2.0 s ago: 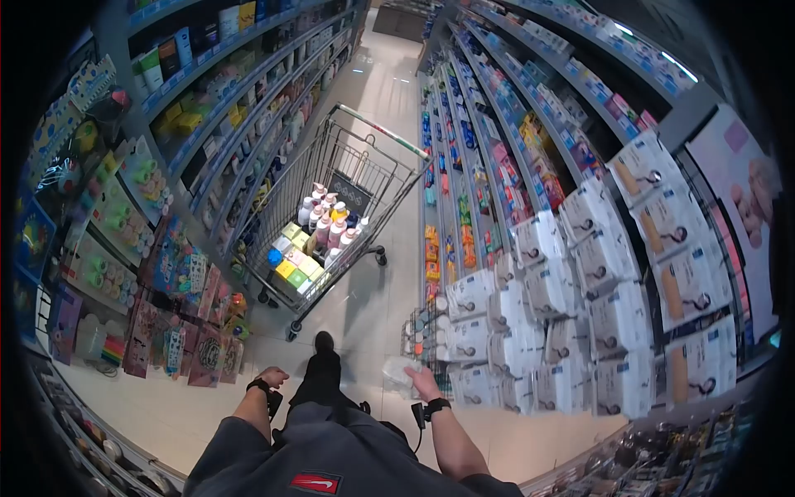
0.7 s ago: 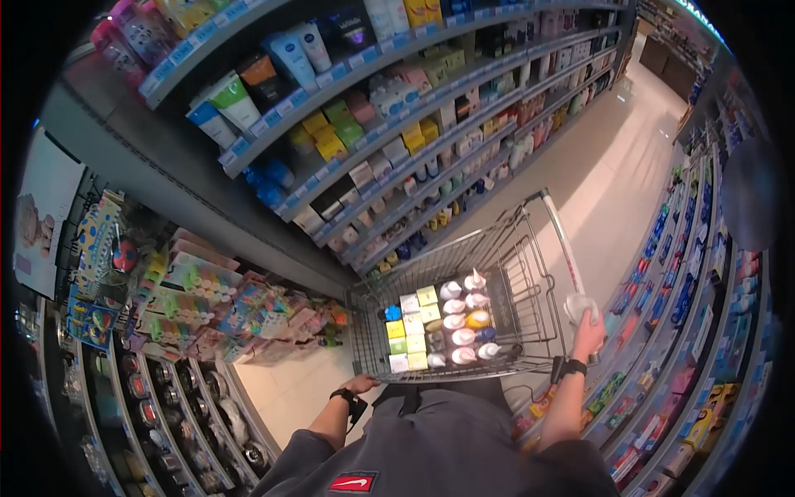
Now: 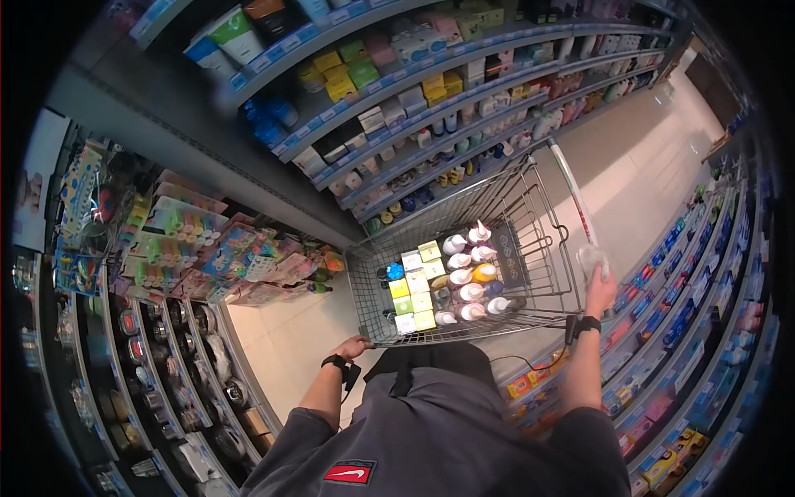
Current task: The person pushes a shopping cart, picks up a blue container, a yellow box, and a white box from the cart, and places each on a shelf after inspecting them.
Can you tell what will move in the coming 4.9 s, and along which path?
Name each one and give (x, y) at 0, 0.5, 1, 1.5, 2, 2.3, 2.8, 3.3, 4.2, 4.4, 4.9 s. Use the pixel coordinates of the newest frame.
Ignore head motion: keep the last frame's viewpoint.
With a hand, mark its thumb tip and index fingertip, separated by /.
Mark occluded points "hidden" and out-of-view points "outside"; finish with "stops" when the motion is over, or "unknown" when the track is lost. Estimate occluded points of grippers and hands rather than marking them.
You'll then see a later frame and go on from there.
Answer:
metal shopping cart: (460, 267) (451, 268) (473, 259) (461, 244) (444, 247) (459, 242) (453, 256) (462, 250) (453, 290) (453, 309) (458, 330)
white cloth: (593, 261) (571, 273) (574, 256) (557, 232) (545, 225) (550, 238) (592, 195) (572, 153) (613, 193) (598, 220) (579, 267)
left hand: (374, 345)/(368, 340) (370, 342)/(364, 343) (404, 351)/(396, 349) (442, 330)/(434, 331) (453, 328)/(447, 333) (505, 317)/(495, 324) (586, 252)/(567, 256) (587, 250)/(570, 257) (578, 352)/(562, 352) (568, 378)/(560, 380) (580, 360)/(564, 370)
right hand: (600, 262)/(607, 260) (582, 272)/(588, 265) (582, 251)/(577, 254) (565, 231)/(568, 231) (552, 222)/(550, 221) (559, 236)/(553, 232) (596, 176)/(579, 183) (581, 155)/(563, 150) (606, 185)/(603, 196) (594, 211)/(591, 220) (580, 264)/(571, 265)

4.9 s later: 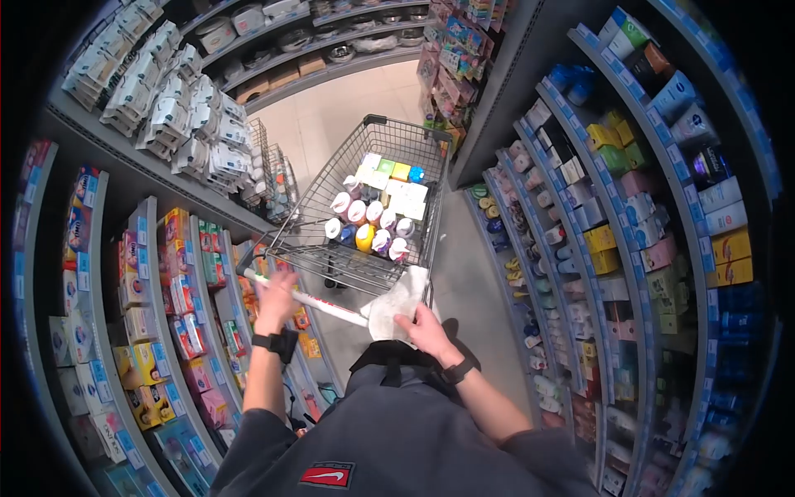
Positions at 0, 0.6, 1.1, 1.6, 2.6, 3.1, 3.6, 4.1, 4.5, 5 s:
metal shopping cart: (366, 220) (359, 224) (359, 224) (359, 224) (359, 224) (359, 224) (359, 224) (366, 223) (369, 229) (375, 234)
white cloth: (397, 306) (403, 293) (377, 304) (354, 308) (354, 305) (358, 309) (388, 309) stops
left hand: (300, 300)/(298, 278) (387, 306)/(362, 269) (350, 309)/(354, 293) (347, 299)/(338, 290) (350, 301)/(342, 292) (355, 303)/(355, 296) (372, 326)/(361, 307) (394, 344)/(364, 335) (365, 358)/(339, 346) (342, 354)/(335, 357)
right hand: (400, 312)/(402, 307) (398, 320)/(393, 312) (380, 316)/(380, 303) (366, 310)/(375, 302) (368, 313)/(381, 304) (370, 317)/(379, 306) (401, 310)/(409, 294) (436, 328)/(422, 301) (502, 317)/(497, 320) (533, 333)/(531, 338)

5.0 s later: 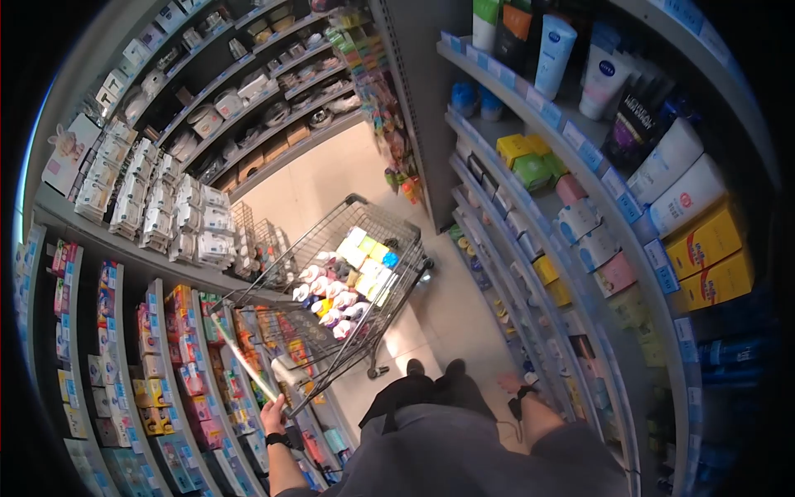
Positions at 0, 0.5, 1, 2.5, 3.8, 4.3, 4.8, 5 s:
metal shopping cart: (333, 296) (323, 285) (313, 272) (320, 244) stops
blue container with flower-shaped lid: (390, 260) (390, 260) (390, 260) (390, 260) (372, 227) (367, 204) (404, 183) (432, 178)
left hand: (281, 396)/(280, 398) (268, 376)/(259, 377) (251, 358)/(239, 356) (352, 238)/(354, 235) (351, 223)/(356, 213) (349, 201)/(350, 187) (395, 175)/(399, 166) (425, 164)/(431, 158)
right hand: (492, 378)/(495, 383) (469, 356)/(472, 361) (463, 319)/(468, 327) (371, 215)/(375, 220) (365, 208)/(364, 216) (366, 177)/(363, 197) (411, 169)/(416, 156) (436, 175)/(452, 157)

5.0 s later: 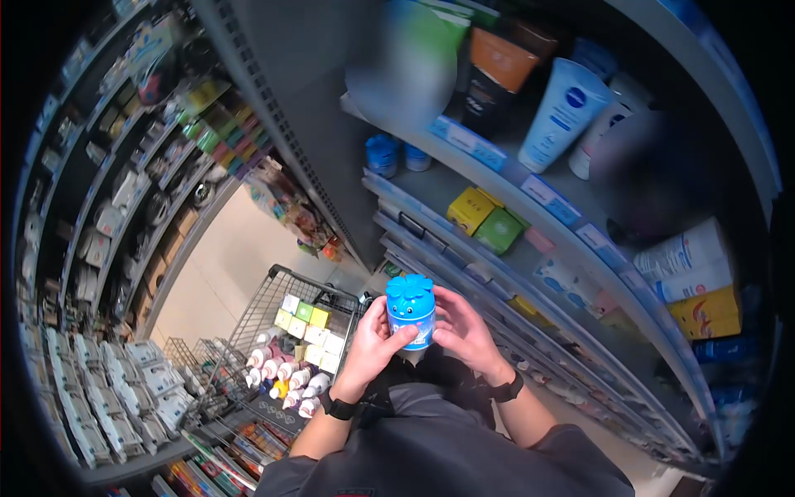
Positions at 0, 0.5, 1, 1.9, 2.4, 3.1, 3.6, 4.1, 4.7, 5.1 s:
blue container with flower-shaped lid: (410, 312) (408, 274) (391, 268) (363, 278) (383, 282) (389, 284) (396, 278) (383, 276) (398, 276) (395, 284)
left hand: (417, 327)/(407, 298) (406, 283)/(404, 257) (353, 239)/(376, 236) (341, 267)/(357, 217) (351, 270)/(362, 224) (352, 279)/(359, 228) (352, 278)/(358, 235) (353, 276)/(367, 247) (371, 286)/(377, 251) (362, 290)/(374, 251)
right hand: (433, 333)/(433, 287) (413, 306)/(428, 269) (384, 286)/(403, 259) (383, 290)/(368, 275) (380, 300)/(373, 280) (390, 304)/(391, 282) (380, 307)/(378, 285) (406, 299)/(381, 283) (392, 299)/(392, 283) (428, 287)/(373, 285)

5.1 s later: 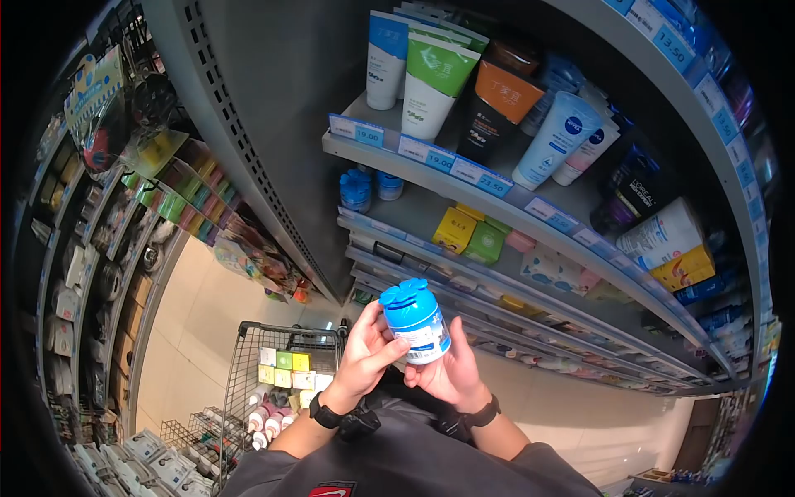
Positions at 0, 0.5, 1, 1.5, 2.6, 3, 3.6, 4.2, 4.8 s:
blue container with flower-shaped lid: (416, 322) (412, 313) (417, 314) (402, 312) (418, 323) (414, 326) (404, 316) stops
left hand: (407, 342)/(399, 298) (400, 324)/(394, 295) (394, 322)/(400, 297) (385, 316)/(395, 301) (402, 346)/(403, 300) (394, 322)/(394, 302) (376, 314)/(384, 305) (384, 322)/(394, 313) (398, 330)/(393, 301)
right hand: (457, 319)/(409, 332) (457, 324)/(433, 323) (453, 322)/(416, 324) (428, 335)/(420, 309) (437, 343)/(433, 295) (438, 340)/(441, 294) (431, 324)/(426, 298) (433, 311)/(428, 309) (432, 324)/(429, 299)

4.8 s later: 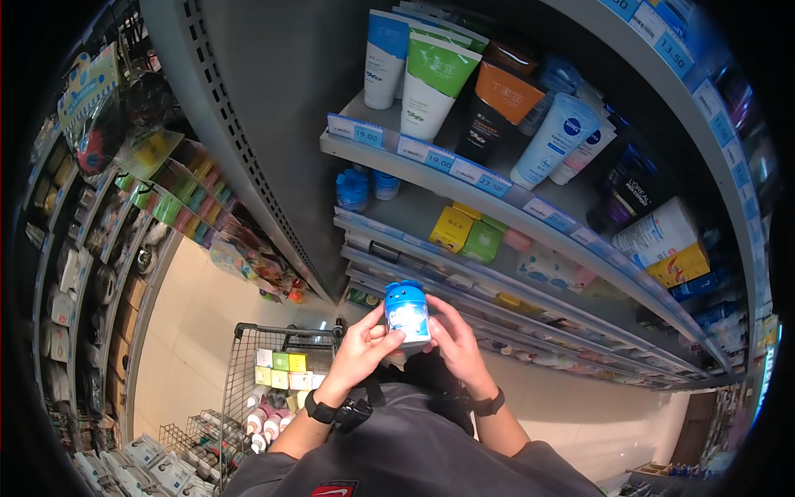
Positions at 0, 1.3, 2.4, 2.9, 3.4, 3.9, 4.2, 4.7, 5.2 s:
blue container with flower-shaped lid: (406, 314) (403, 221) (388, 196) (382, 197) (382, 197) (382, 197) (382, 197) hidden hidden
left hand: (399, 330)/(393, 301) (389, 265)/(378, 235) (389, 249)/(367, 208) (388, 294)/(371, 277) (396, 395)/(389, 389) (334, 448)/(330, 438) (312, 456)/(311, 446) (283, 399)/(290, 397) (289, 367)/(294, 369)
right hand: (432, 324)/(428, 298) (391, 240)/(409, 212) (379, 218)/(394, 197) (412, 298)/(415, 263) (426, 356)/(416, 357) (351, 433)/(351, 431) (315, 436)/(317, 433) (289, 373)/(296, 372) (292, 358)/(293, 351)

